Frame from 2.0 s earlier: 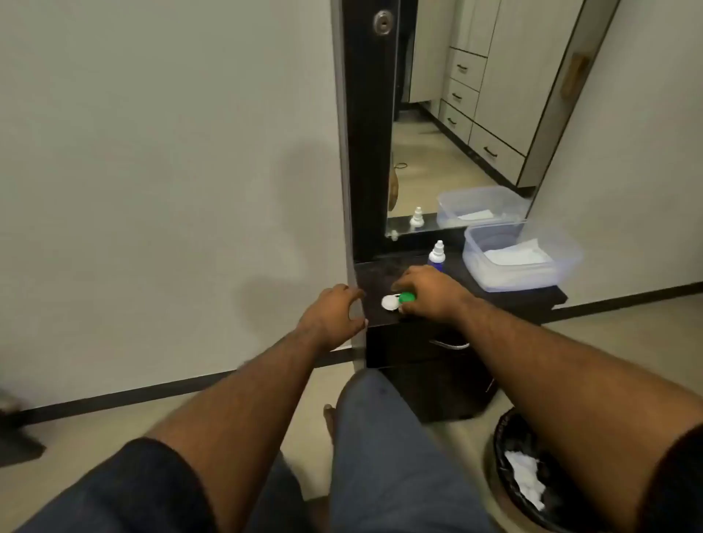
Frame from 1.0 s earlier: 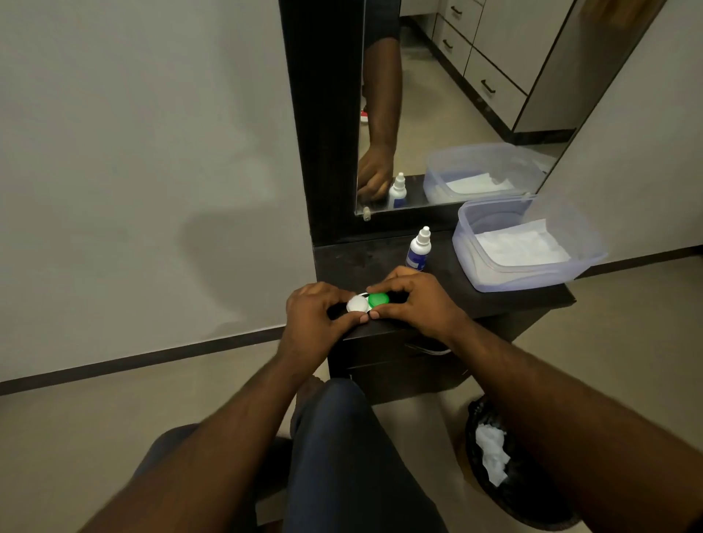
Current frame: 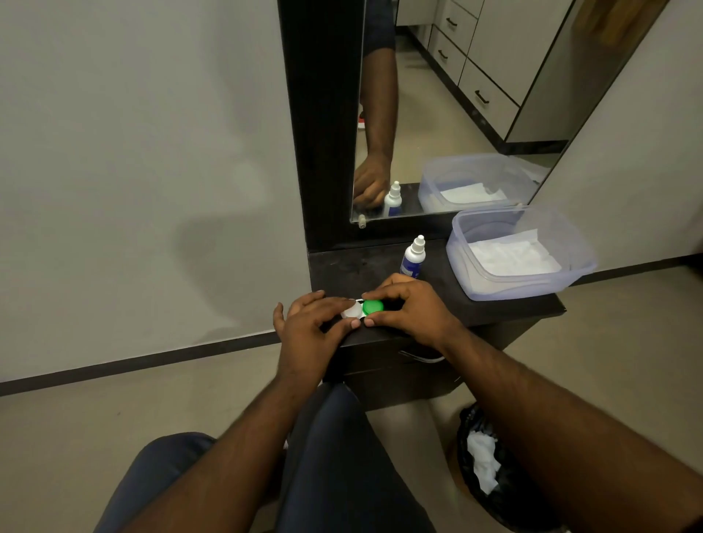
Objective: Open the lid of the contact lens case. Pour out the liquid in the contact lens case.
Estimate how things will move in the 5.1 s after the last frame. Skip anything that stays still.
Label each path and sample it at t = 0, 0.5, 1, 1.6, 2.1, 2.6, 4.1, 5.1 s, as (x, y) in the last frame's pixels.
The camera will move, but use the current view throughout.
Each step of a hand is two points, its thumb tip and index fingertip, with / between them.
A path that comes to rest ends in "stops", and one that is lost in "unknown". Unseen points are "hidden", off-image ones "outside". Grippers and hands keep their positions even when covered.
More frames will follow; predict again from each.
white contact lens case: (361, 310) (361, 311) (362, 313) (361, 311) (361, 312) (361, 309) (428, 320) (564, 428)
clear round lid: (351, 310) (343, 281) stops
green round lid: (372, 308) (373, 308) (374, 310) (372, 310) (372, 312) (373, 311) (369, 280) (369, 280)
left hand: (352, 317)/(349, 296) (341, 266)/(338, 270) (364, 325)/(346, 293) (358, 319)/(350, 295) (359, 319)/(350, 296) (359, 319)/(350, 298) (429, 340)/(424, 312) (502, 350)/(517, 314)
right hand: (366, 320)/(362, 294) (367, 323)/(362, 295) (367, 326)/(362, 296) (370, 325)/(368, 304) (374, 322)/(360, 301) (370, 329)/(357, 285) (438, 344)/(440, 307) (571, 436)/(562, 423)

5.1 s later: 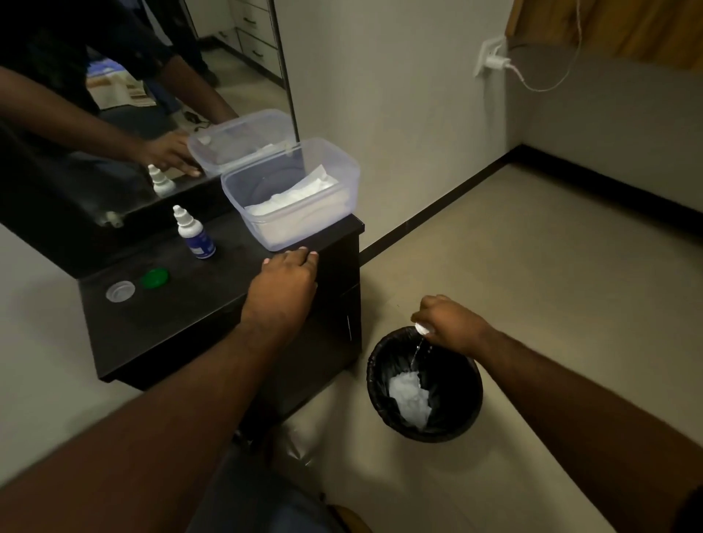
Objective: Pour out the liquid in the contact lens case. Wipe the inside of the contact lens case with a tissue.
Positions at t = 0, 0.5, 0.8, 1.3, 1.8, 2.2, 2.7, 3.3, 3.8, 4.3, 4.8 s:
white contact lens case: (423, 329) (394, 302) (373, 283) (162, 301) (160, 304) stops
white tissue: (293, 194) (293, 194) (293, 194) (293, 194) (293, 194) (293, 194) (293, 194) (279, 201) stops
left hand: (315, 284)/(317, 245) (312, 284)/(316, 243) (289, 284)/(291, 257) (134, 343)/(145, 346) (135, 314)/(141, 315) (246, 260)/(243, 260) (241, 263)/(249, 253) stops
right hand: (423, 332)/(416, 325) (422, 326)/(416, 322) (378, 298)/(376, 272) (161, 312)/(156, 285) (169, 300)/(166, 275) (260, 175)/(255, 171) (299, 201)/(286, 190) (293, 197)/(287, 194) (289, 193)/(285, 195) (300, 194)/(293, 191) (293, 193)/(290, 191)

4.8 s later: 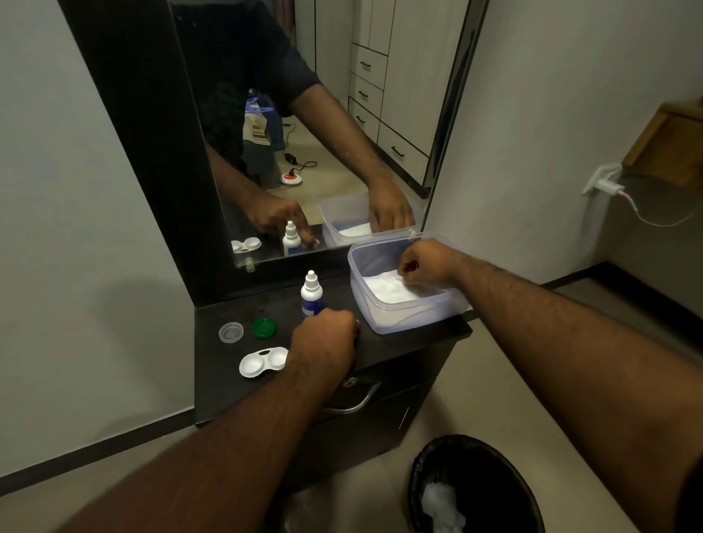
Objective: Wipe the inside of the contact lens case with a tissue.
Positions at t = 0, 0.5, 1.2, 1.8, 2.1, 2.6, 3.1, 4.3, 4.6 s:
white contact lens case: (264, 362) (264, 362) (264, 362) (264, 362) (269, 367) (260, 353) (249, 353) (242, 365) (246, 363)
white tissue: (397, 286) (402, 288) (392, 260) (282, 359) (273, 368) (282, 373) (255, 387) (247, 430) (246, 440)
left hand: (349, 340)/(351, 322) (349, 338)/(349, 323) (295, 347)/(298, 330) (249, 345)/(247, 345) (264, 357)/(260, 360) (252, 357)/(254, 352) (242, 361)/(244, 352) (242, 357)/(246, 359) (241, 369)/(238, 364)
right hand: (406, 278)/(401, 273) (391, 281)/(388, 280) (385, 217)/(393, 217) (278, 335)/(283, 324) (284, 320)/(282, 334) (290, 333)/(287, 318) (260, 354)/(257, 338) (246, 386)/(224, 367) (255, 382)/(245, 376)

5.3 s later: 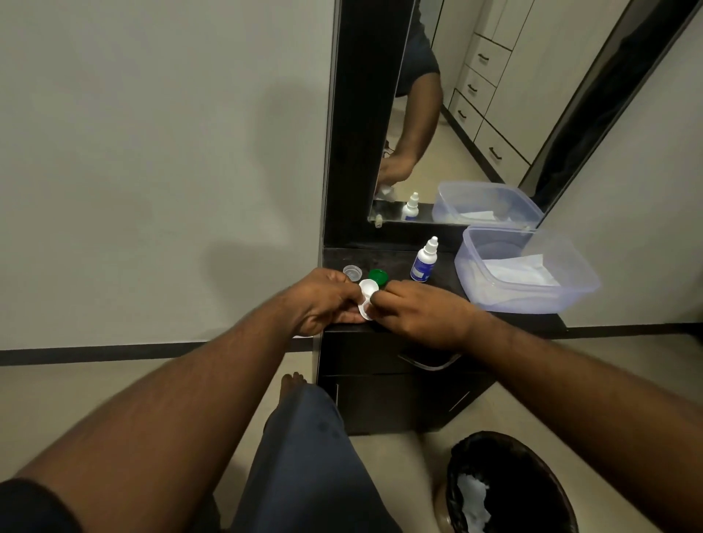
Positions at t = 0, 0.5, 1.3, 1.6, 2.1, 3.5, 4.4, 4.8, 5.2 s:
right hand: (388, 328)/(376, 315) (389, 321)/(382, 311) (404, 305)/(400, 287) (396, 325)/(378, 305) (406, 323)/(385, 314) (372, 313)/(371, 316) (397, 315)/(377, 310) (397, 316)/(380, 303) (379, 306)/(376, 302)

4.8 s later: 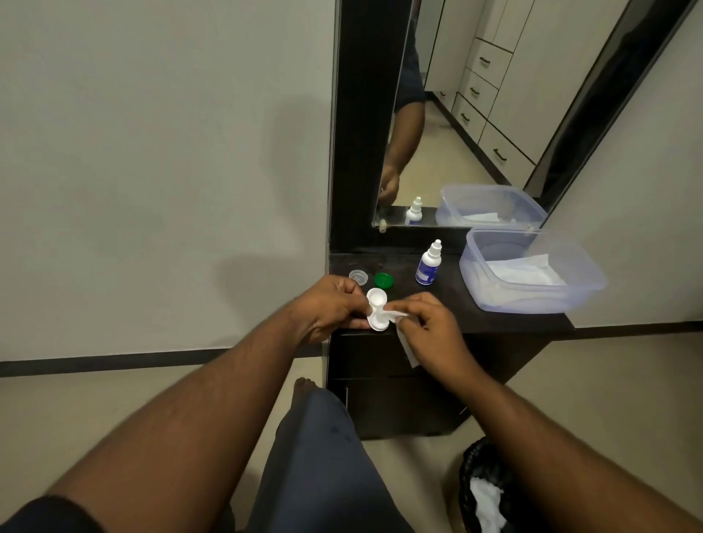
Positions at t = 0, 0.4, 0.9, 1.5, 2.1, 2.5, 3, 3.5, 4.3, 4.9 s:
white tissue: (403, 333) (403, 335) (404, 338) (408, 338) (400, 339) (398, 342) (406, 344) (395, 336) (378, 324) (375, 349)
right hand: (403, 318)/(385, 306) (385, 309)/(381, 305) (386, 307)/(380, 311) (389, 314)/(385, 317) (385, 327)/(384, 323) (385, 331)/(384, 325) (393, 327)/(387, 318) (387, 330)/(386, 328) (379, 317)/(380, 318) (371, 312)/(373, 318)

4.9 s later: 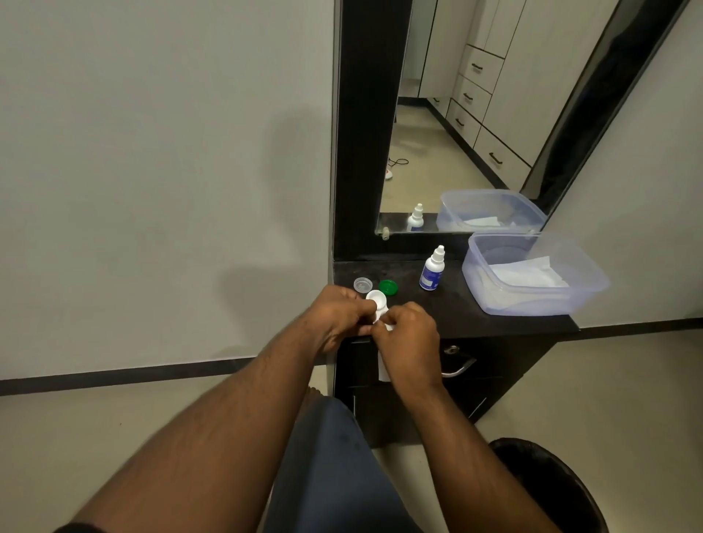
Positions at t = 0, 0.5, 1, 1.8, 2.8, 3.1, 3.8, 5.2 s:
white contact lens case: (378, 308) (383, 309) (385, 312) (382, 319) (380, 318) (384, 320) (388, 325) (379, 316)
white tissue: (383, 356) (404, 355) (397, 342) (409, 349) (389, 331) (383, 325) (405, 335) (408, 324)
right hand: (378, 319)/(380, 325) (403, 324)/(403, 323) (395, 318)/(390, 309) (382, 323)/(372, 316) (392, 338)/(372, 331) (402, 347)/(382, 338) (406, 308)/(402, 299) (395, 306)/(393, 295)

